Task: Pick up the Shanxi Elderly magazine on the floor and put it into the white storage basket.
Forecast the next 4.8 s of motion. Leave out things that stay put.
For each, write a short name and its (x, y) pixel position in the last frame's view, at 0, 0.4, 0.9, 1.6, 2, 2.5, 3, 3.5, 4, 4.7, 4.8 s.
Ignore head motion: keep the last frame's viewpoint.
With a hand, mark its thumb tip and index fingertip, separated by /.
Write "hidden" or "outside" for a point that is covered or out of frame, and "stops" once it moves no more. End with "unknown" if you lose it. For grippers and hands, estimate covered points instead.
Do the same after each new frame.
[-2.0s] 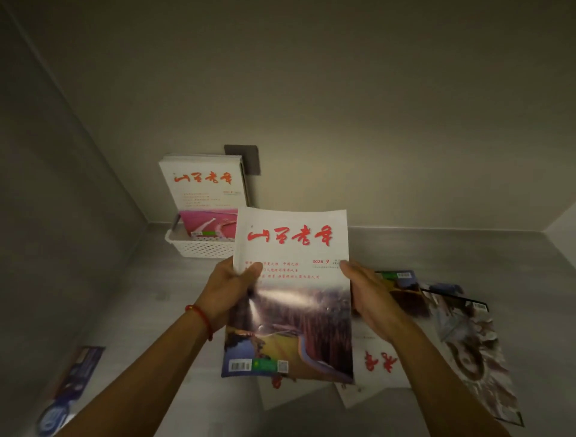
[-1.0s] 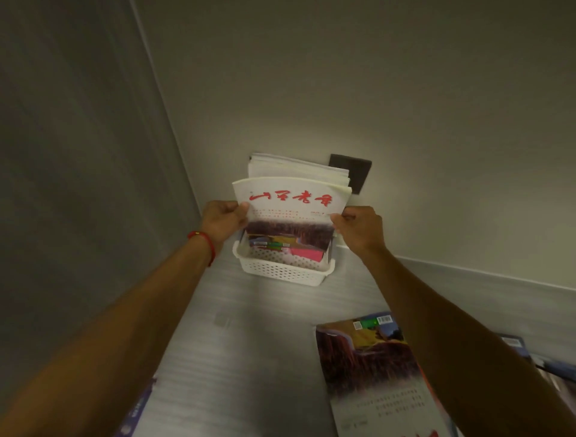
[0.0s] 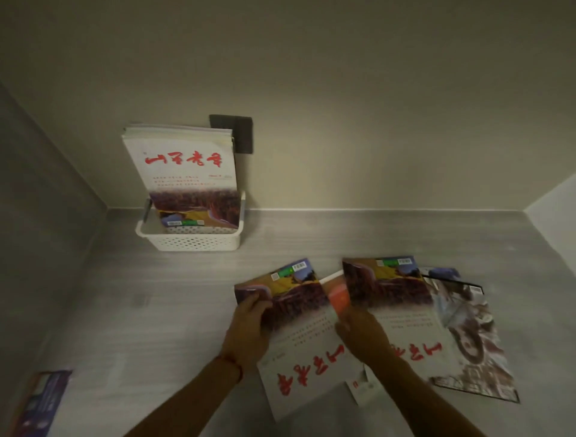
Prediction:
Shanxi Elderly magazine: (297, 335) (293, 335) (342, 319) (275, 291) (227, 258) (159, 161) (185, 190) (189, 184) stops
Shanxi Elderly magazine: (398, 315) (398, 315) (398, 315) (398, 315) (398, 315) (398, 315) (398, 315) (398, 315) (385, 315) (422, 317) (427, 323)
left hand: (266, 328)/(272, 303) (280, 384)/(275, 330) (330, 298)/(332, 270) (233, 274)/(236, 260) (165, 244)/(180, 244) (103, 164)/(110, 168) (144, 199)/(152, 189) (174, 240)/(157, 198) (353, 351)/(364, 313) (407, 311)/(416, 273) (436, 311)/(448, 267)
right hand: (339, 324)/(341, 320) (330, 338)/(332, 316) (357, 287)/(342, 276) (322, 264)/(313, 253) (275, 229)/(272, 223) (206, 149)/(217, 156) (226, 184)/(225, 185) (299, 258)/(291, 249) (414, 345)/(442, 332) (481, 330)/(467, 314) (478, 327)/(466, 309)

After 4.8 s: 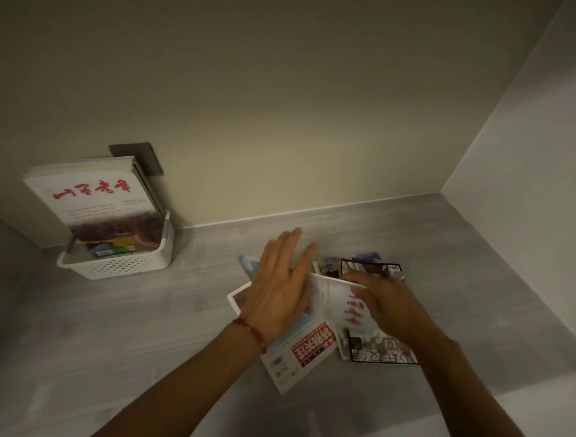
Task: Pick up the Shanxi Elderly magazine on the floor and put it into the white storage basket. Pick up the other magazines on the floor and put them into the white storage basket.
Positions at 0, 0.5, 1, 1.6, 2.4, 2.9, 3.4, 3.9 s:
Shanxi Elderly magazine: (320, 300) (260, 279) (141, 283) (83, 205) (104, 212) stops
black-bordered magazine with woman portrait: (380, 311) (380, 311) (380, 311) (380, 311) (380, 311) (380, 311) (378, 310) (364, 273)
left hand: (311, 285)/(313, 244) (226, 253)/(232, 236) (86, 273)/(92, 258) (20, 211)/(31, 210) (63, 235)/(51, 224) (243, 332)/(257, 310) (284, 356)/(289, 332) (328, 265)/(327, 212)
right hand: (350, 293)/(342, 280) (340, 221)/(351, 210) (189, 259)/(185, 255) (123, 186)/(134, 191) (168, 234)/(165, 216) (344, 314)/(342, 311) (395, 334)/(418, 329) (383, 256)/(374, 245)

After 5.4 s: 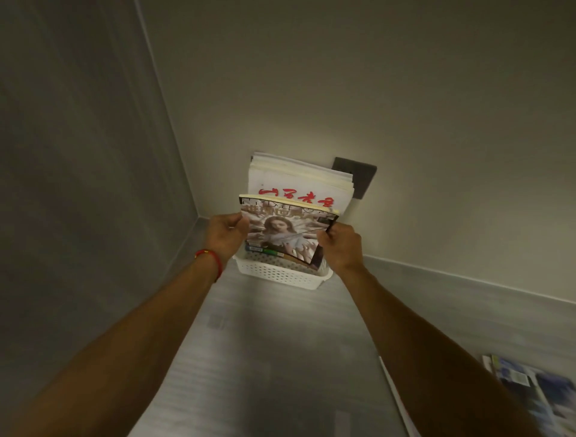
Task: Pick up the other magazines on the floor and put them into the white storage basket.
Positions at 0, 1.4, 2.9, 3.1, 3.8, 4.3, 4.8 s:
black-bordered magazine with woman portrait: (284, 231) (244, 200) (244, 200) (244, 200) (244, 200) hidden hidden
green magazine with pink title: (536, 396) outside (317, 266) (290, 213) (288, 228) (292, 234) (292, 234)
Special Focus magazine with orange cover: hidden hidden (545, 424) (545, 424) (545, 424) (545, 424) outside
left hand: (248, 222)/(250, 229) outside/(458, 433) (271, 246)/(275, 255) (243, 201)/(244, 216) (248, 227)/(241, 215) (348, 360)/(360, 335) outside/(451, 425)
right hand: (321, 230)/(319, 235) outside (375, 270)/(381, 278) (340, 219)/(342, 226) (328, 240)/(327, 228) (474, 392)/(468, 375) outside

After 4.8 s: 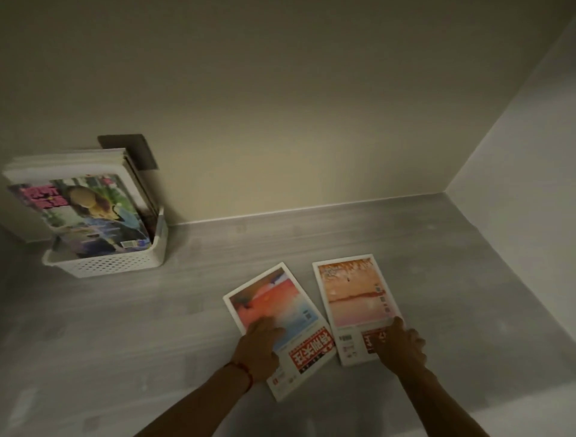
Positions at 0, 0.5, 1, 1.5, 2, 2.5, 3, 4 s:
Special Focus magazine with orange cover: (358, 306) (369, 301) (282, 291) (122, 273) (48, 203) (71, 218) (75, 228) (75, 228)
Special Focus magazine with red-blue cover: (282, 326) (282, 326) (282, 326) (282, 326) (282, 326) (282, 326) (282, 326) (266, 300)
left hand: (276, 351)/(282, 323) (277, 351)/(284, 317) (261, 271)/(278, 246) (89, 269)/(93, 252) (0, 208)/(14, 204) (50, 231)/(57, 217) (115, 312)/(124, 284) (260, 308)/(257, 275)
right hand: (373, 336)/(397, 324) (403, 313)/(397, 307) (284, 258)/(279, 258) (170, 249)/(165, 236) (95, 188)/(99, 188) (125, 213)/(114, 217) (269, 300)/(275, 288) (282, 284)/(276, 275)

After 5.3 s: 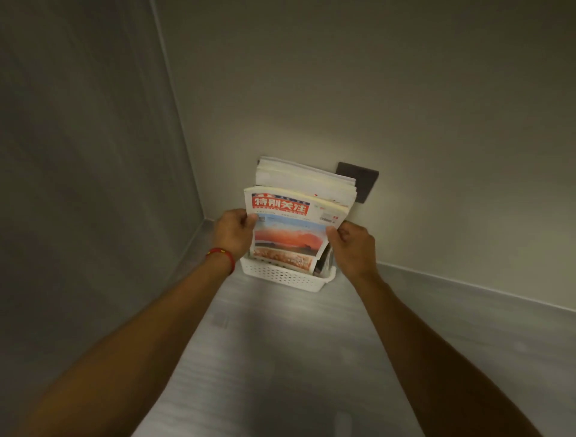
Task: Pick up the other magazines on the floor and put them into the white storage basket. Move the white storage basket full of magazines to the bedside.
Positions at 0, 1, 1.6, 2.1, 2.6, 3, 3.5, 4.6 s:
Special Focus magazine with red-blue cover: (290, 227) (289, 234) (293, 233) (292, 257) (260, 312) (213, 350) (146, 350) (122, 362)
white storage basket: (284, 277) (284, 277) (282, 275) (285, 309) (274, 401) outside outside (144, 434)
left hand: (254, 213)/(255, 227) (253, 235)/(248, 222) (272, 241)/(271, 216) (269, 269)/(257, 248) (238, 361)/(205, 337) outside/(123, 435) outside outside
right hand: (329, 226)/(329, 230) (313, 247)/(325, 222) (303, 240)/(322, 228) (302, 267)/(323, 251) (278, 340)/(295, 306) (220, 394)/(229, 339) (134, 394)/(124, 358) (118, 348)/(112, 337)

